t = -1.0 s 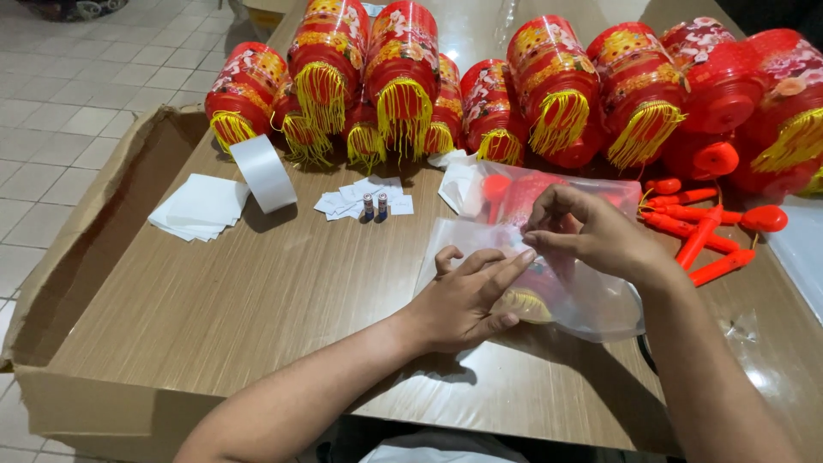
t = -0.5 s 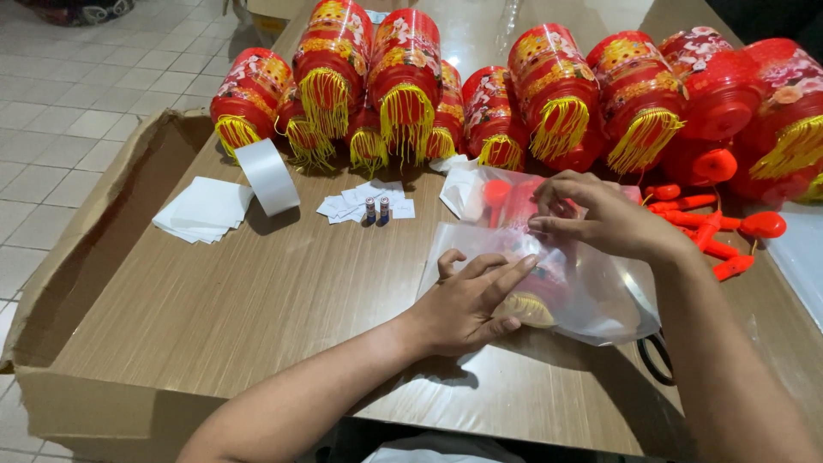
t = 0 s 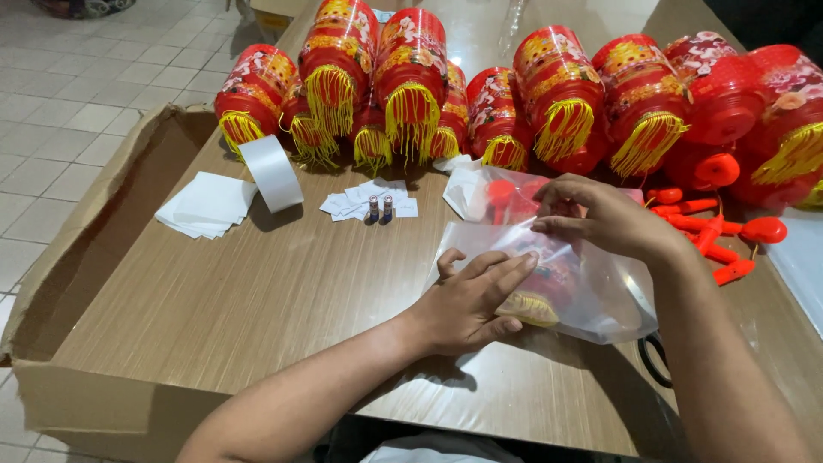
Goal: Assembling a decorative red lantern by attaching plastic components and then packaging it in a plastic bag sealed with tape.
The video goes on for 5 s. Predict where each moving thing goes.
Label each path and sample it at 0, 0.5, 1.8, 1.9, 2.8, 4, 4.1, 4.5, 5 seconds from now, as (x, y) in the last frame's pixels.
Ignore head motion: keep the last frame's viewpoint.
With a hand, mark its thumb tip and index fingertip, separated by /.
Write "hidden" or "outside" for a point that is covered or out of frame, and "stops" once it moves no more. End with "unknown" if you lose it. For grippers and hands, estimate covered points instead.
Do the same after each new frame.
translucent plastic bag: (547, 266) (548, 266) (550, 272) (549, 273) (545, 272) (566, 274) (567, 275) (574, 278) (556, 282)
small white paper card: hidden hidden hidden hidden (346, 187) (559, 256) (570, 260) (583, 268) (558, 267)
left hand: (517, 327)/(532, 264) (511, 319)/(527, 255) (360, 169)/(368, 163) (334, 172)/(341, 166) (350, 183)/(350, 183) (566, 251)/(572, 242) (575, 257)/(584, 248) (588, 266)/(588, 265) (554, 266)/(569, 262)
right hand: (537, 229)/(540, 221) (539, 222)/(534, 178) (668, 214)/(677, 209) (663, 216)/(668, 211) (652, 222)/(665, 218) (688, 221)/(699, 217) (710, 226)/(722, 220) (702, 264)/(687, 262) (637, 236)/(602, 240)

